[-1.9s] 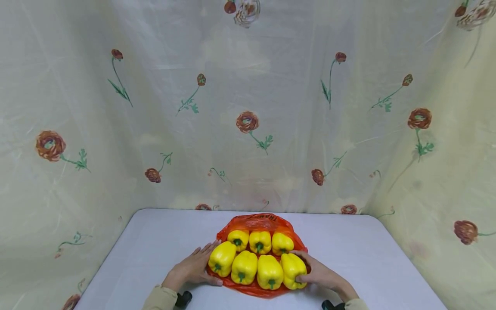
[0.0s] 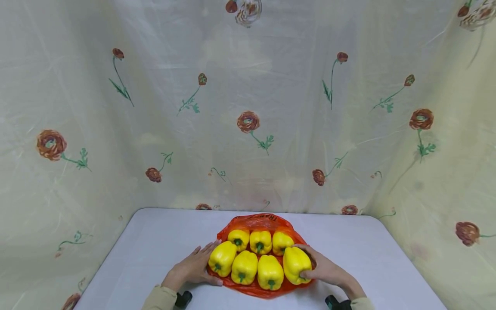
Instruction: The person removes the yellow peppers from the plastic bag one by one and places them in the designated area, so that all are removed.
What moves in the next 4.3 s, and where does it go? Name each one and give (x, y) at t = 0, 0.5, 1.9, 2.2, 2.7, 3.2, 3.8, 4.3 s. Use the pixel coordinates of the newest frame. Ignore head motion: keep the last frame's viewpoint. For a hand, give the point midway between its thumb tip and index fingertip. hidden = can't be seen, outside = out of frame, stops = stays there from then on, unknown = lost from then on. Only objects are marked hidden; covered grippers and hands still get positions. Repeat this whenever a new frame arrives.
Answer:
yellow bell pepper: (297, 265) (307, 256) (325, 234) (325, 230) (324, 231) (322, 235) (321, 240) (321, 240)
right hand: (296, 252) (306, 243) (324, 224) (325, 221) (323, 221) (322, 225) (321, 230) (320, 231)

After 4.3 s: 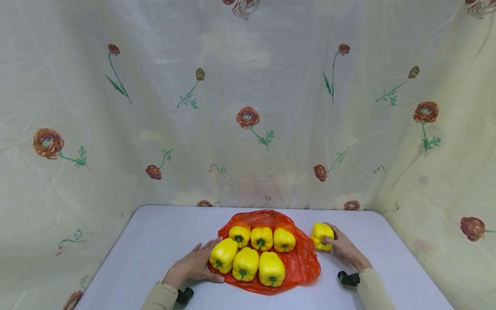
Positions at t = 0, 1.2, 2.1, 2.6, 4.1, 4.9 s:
right hand: (322, 227) (328, 224) (333, 215) (322, 217) (279, 244) (276, 251)

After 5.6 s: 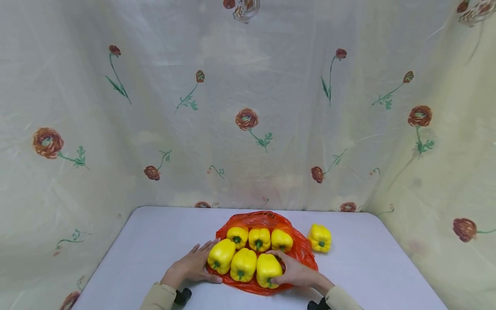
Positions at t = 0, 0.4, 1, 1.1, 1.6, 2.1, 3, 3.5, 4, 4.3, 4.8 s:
yellow bell pepper: (269, 270) (270, 269) (280, 256) (282, 253) (301, 239) (321, 230) (342, 228) (347, 233) (344, 243) stops
right hand: (271, 259) (273, 257) (281, 244) (284, 241) (301, 230) (321, 221) (341, 220) (346, 224) (343, 232) stops

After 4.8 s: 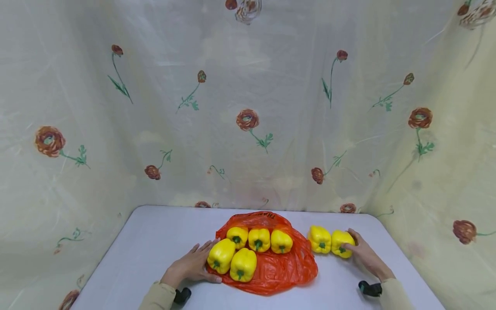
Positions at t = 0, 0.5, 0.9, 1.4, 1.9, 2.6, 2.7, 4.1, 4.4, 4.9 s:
yellow bell pepper: (243, 265) (243, 265) (243, 265) (243, 265) (243, 265) (243, 265) (243, 265) (246, 262) (248, 262) (255, 261)
right hand: (344, 231) (349, 228) (348, 223) (323, 217) (284, 230) (256, 245) (254, 246) (252, 251) (253, 249) (260, 247)

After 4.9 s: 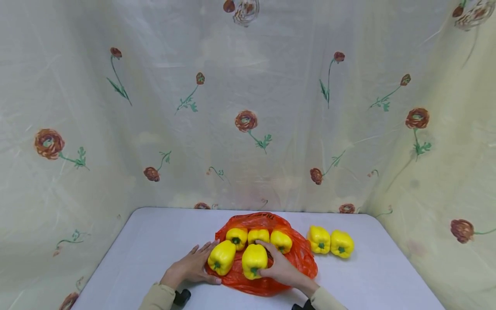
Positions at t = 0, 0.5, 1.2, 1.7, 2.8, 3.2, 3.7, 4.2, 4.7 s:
yellow bell pepper: (254, 262) (260, 261) (281, 248) (310, 246) (364, 243) (370, 249) (368, 255) stops
right hand: (260, 248) (265, 247) (283, 237) (311, 234) (361, 232) (369, 237) (368, 242) (366, 244) (368, 246)

